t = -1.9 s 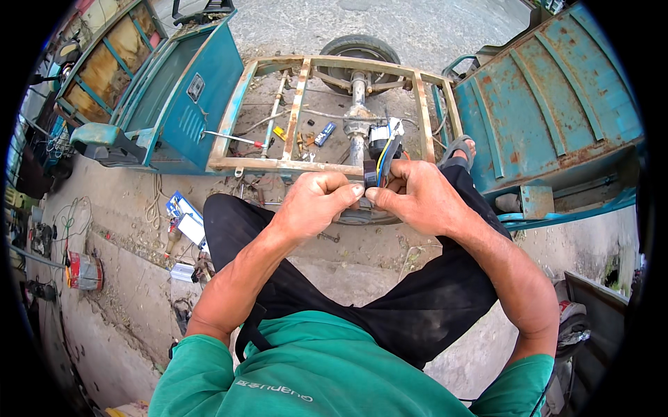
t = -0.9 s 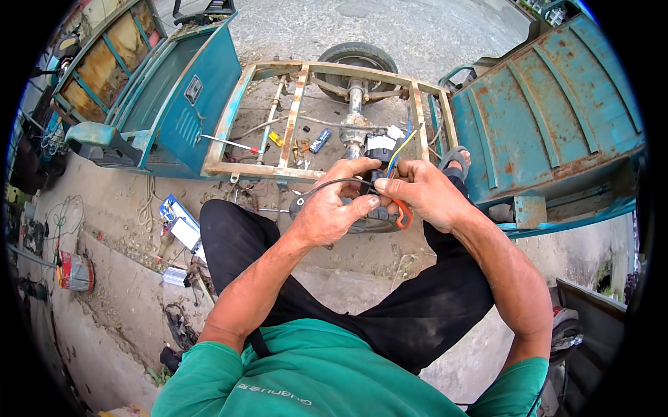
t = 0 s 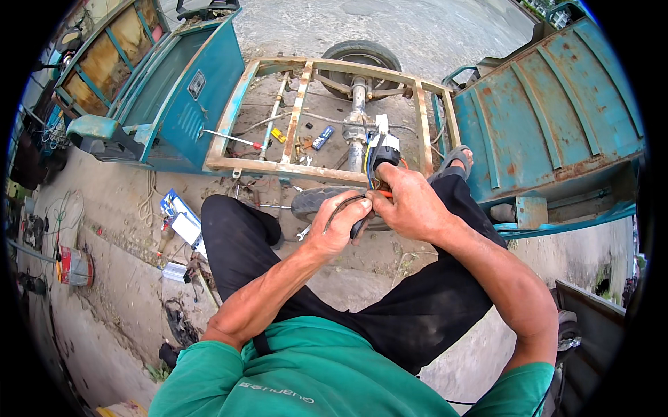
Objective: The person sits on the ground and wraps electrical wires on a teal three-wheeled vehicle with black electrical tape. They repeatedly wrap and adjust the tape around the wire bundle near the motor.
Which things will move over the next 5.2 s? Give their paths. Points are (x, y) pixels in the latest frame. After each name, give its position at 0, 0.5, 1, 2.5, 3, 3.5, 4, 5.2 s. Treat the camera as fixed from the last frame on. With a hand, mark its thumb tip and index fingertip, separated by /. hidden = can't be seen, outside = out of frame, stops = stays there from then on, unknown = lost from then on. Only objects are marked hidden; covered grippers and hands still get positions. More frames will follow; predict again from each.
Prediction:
black electrical tape roll: (358, 226) (358, 230) (376, 263) hidden (324, 153) (327, 151) (330, 155) (333, 155)
multicolored wire bundle with orange sheath: (374, 192) (372, 191) (390, 171) (358, 162) (345, 166) (358, 164) (357, 162) (358, 147)
left hand: (365, 202)/(369, 215) (369, 204)/(374, 219) (380, 261)/(386, 257) (343, 168)/(343, 159) (342, 162)/(339, 158) (346, 161)/(346, 154) (348, 157)/(344, 148) (349, 151)/(349, 142)
right hand: (373, 195)/(386, 188) (373, 195)/(383, 190) (383, 163)/(390, 181) (355, 149)/(360, 162) (344, 169)/(354, 175) (364, 154)/(367, 169) (363, 155)/(365, 170) (359, 140)/(361, 149)

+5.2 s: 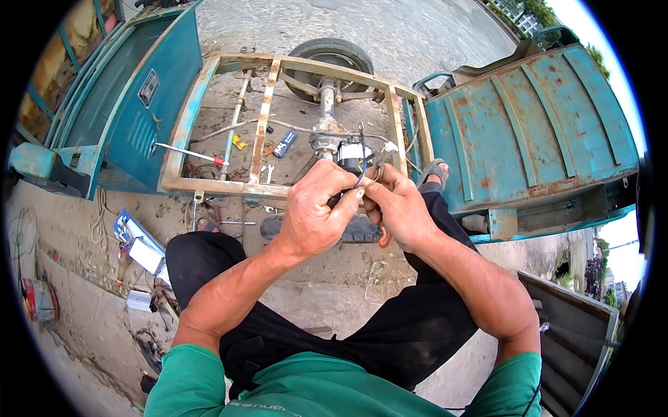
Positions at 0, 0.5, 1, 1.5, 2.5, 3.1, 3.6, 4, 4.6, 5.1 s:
black electrical tape roll: (335, 199) (325, 188) (321, 184) (320, 200) hidden (359, 210) (361, 220) (360, 214) (364, 227) (363, 229)
multicolored wire bundle with orange sheath: (363, 189) (361, 185) (392, 176) (396, 178) (372, 206) (379, 206) (382, 211) (382, 210) (382, 214) (381, 215)
left hand: (354, 195)/(356, 185) (351, 191)/(352, 181) (344, 186)/(348, 179) (316, 161)/(346, 156) (341, 215)/(361, 161) (335, 218)/(349, 207) (340, 222)/(351, 204) (352, 232)/(361, 201) (356, 223)/(358, 207) (353, 220)/(356, 210)
right hand: (363, 179)/(362, 188) (355, 192)/(368, 201) (387, 163)/(390, 179) (382, 180)/(390, 188) (346, 225)/(348, 196) (362, 228)/(359, 183) (370, 235)/(356, 187) (371, 233)/(358, 178) (372, 238)/(359, 181) (370, 239)/(357, 184)

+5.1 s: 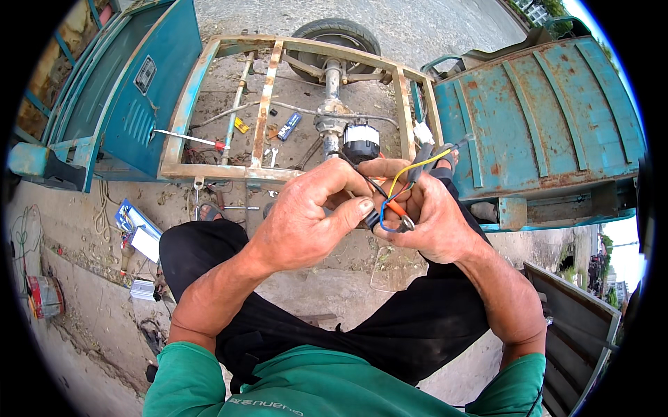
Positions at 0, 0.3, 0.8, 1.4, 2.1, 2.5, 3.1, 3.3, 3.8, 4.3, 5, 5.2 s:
black electrical tape roll: (371, 218) (370, 203) (369, 217) (370, 217) (365, 226) (372, 222) (372, 219) (371, 220) (370, 222) (369, 228) (372, 223) (371, 222)
left hand: (359, 208)/(363, 197) (351, 201)/(360, 187) (346, 215)/(355, 208) (341, 221)/(357, 210) (344, 210)/(343, 201) (348, 226)/(359, 216) (347, 223)/(353, 208) (351, 225)/(354, 212) (352, 226)/(355, 213) (353, 234)/(353, 221) (351, 231)/(361, 213) (347, 232)/(356, 217)
right hand: (378, 228)/(364, 168) (380, 222)/(369, 165) (381, 225)/(369, 170) (384, 224)/(369, 175) (386, 239)/(368, 189) (388, 230)/(374, 179) (388, 229)/(372, 177) (382, 229)/(369, 177) (383, 233)/(368, 180) (385, 236)/(367, 184) (389, 230)/(368, 170) (385, 231)/(369, 174)

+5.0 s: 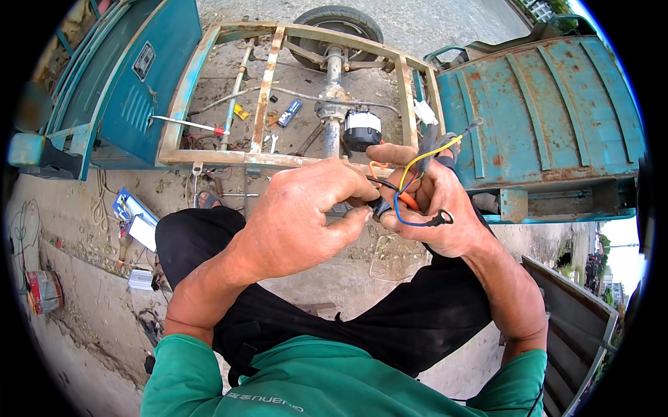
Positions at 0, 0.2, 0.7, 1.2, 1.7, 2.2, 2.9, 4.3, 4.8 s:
black electrical tape roll: (378, 206) (377, 205) (371, 206) (377, 201) (375, 210) (373, 210) (366, 170) (365, 164) (354, 147)
multicolored wire bundle with orange sheath: (402, 195) (400, 195) (395, 198) (402, 198) (393, 204) (393, 206) (388, 173) (388, 179) (393, 166)
left hand: (355, 215)/(367, 196) (351, 216)/(361, 200) (350, 211)/(351, 204) (349, 200)/(361, 185) (352, 215)/(358, 204) (357, 194)/(355, 187) (371, 188)/(363, 181) (349, 168)/(360, 164) (333, 153)/(347, 143)
right hand: (394, 215)/(374, 153) (390, 215)/(374, 157) (385, 216)/(374, 164) (387, 216)/(381, 158) (383, 225)/(375, 168) (385, 225)/(376, 175) (384, 175)/(378, 146) (380, 188)/(375, 153) (387, 168)/(391, 156)

